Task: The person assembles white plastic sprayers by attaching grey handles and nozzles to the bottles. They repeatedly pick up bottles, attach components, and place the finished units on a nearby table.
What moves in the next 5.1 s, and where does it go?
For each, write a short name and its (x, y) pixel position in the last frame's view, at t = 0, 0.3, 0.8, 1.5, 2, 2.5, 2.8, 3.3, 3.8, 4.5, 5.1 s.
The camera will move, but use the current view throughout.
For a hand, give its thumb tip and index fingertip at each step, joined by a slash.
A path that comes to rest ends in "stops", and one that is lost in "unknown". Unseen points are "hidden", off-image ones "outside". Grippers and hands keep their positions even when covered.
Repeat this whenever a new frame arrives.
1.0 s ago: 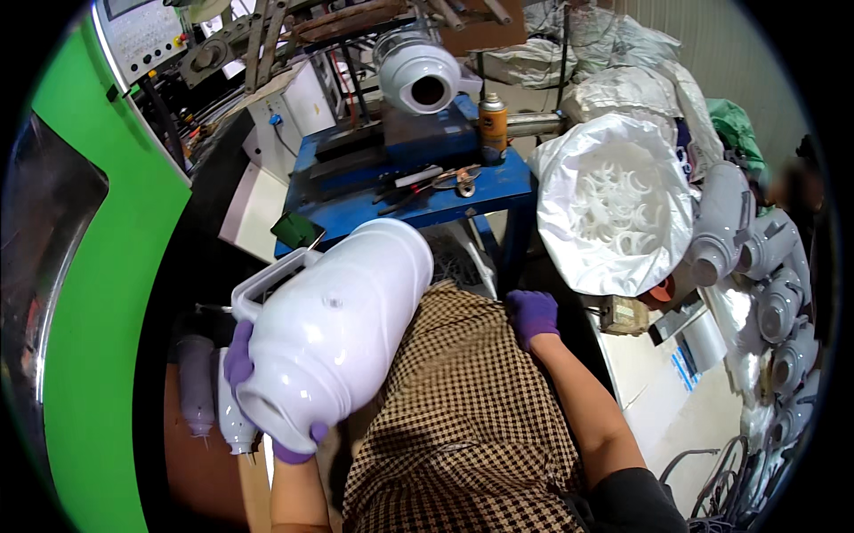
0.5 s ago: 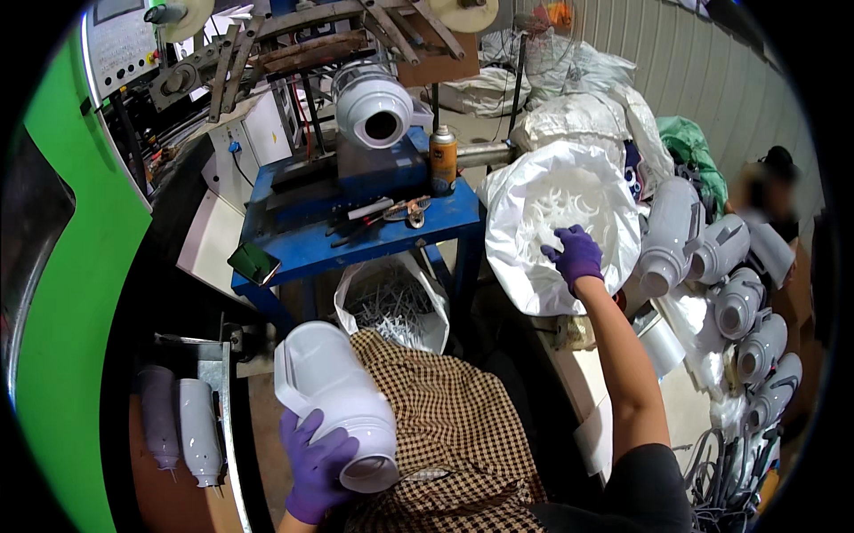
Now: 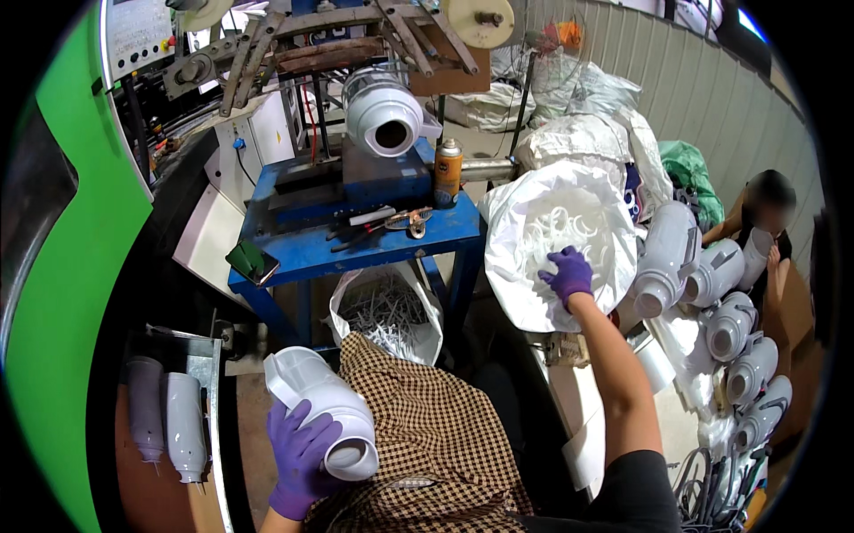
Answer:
white plastic jug body with handle: (320, 406) (314, 413) (318, 414) (294, 405) (290, 399) (349, 396) (392, 377) (423, 393) (411, 389) (382, 390) (392, 391)
translucent white plastic ring: hidden (563, 273) (586, 262) (394, 398) hidden hidden hidden hidden hidden hidden hidden
blue and white barcode sticker: hidden hidden hidden hidden hidden hidden hidden hidden (589, 418) (523, 366) (399, 330)
strip of blue and white labels: (653, 365) (653, 365) (653, 365) (653, 365) (653, 365) (653, 365) (653, 365) (636, 377) (629, 397) stops
left hand: (359, 458)/(339, 433) (358, 460)/(330, 428) (366, 455)/(339, 420) (348, 423)/(318, 392) (362, 428)/(351, 388) (397, 438)/(381, 399) (380, 494)/(383, 481) (388, 497)/(398, 494) (382, 492)/(389, 490) (359, 480)/(393, 485) (370, 477)/(403, 484)
right hand: (545, 275)/(554, 260) (557, 273)/(568, 268) (578, 254)/(583, 248) (392, 418)/(393, 410) (368, 432)/(358, 421) (381, 455)/(369, 435) (585, 411)/(590, 399) (592, 415)/(611, 395) (585, 427)/(595, 416) (546, 363)/(542, 362) (412, 321)/(413, 321)

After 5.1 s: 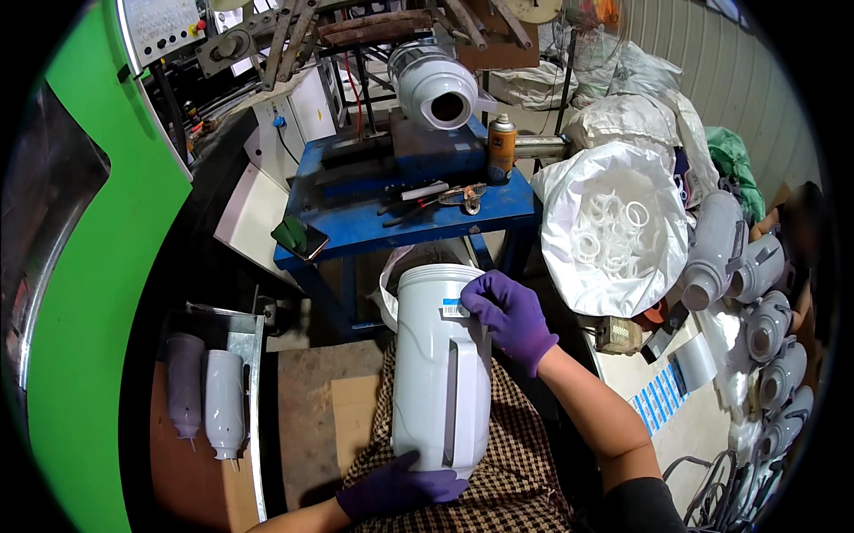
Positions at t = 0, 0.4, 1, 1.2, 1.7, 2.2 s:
white plastic jug body with handle: (442, 370) (427, 374) (292, 263) (367, 148) (476, 66) (521, 89)
white plastic jug body with handle: (435, 88) (435, 88) (472, 154) (566, 326) (533, 423) (497, 387)
blue and white barcode sticker: (454, 308) (461, 302) (411, 135) (387, 69) hidden hidden
left hand: (411, 458)/(444, 466) (408, 490)/(393, 446) (260, 378)/(237, 341) (325, 271)/(282, 222) (470, 157)/(490, 131) (462, 378)/(476, 326)
right hand: (468, 299)/(468, 299) (467, 297)/(476, 289) (513, 240)/(527, 221) (618, 384)/(640, 364) (565, 426)/(580, 403) (585, 302)/(597, 276)

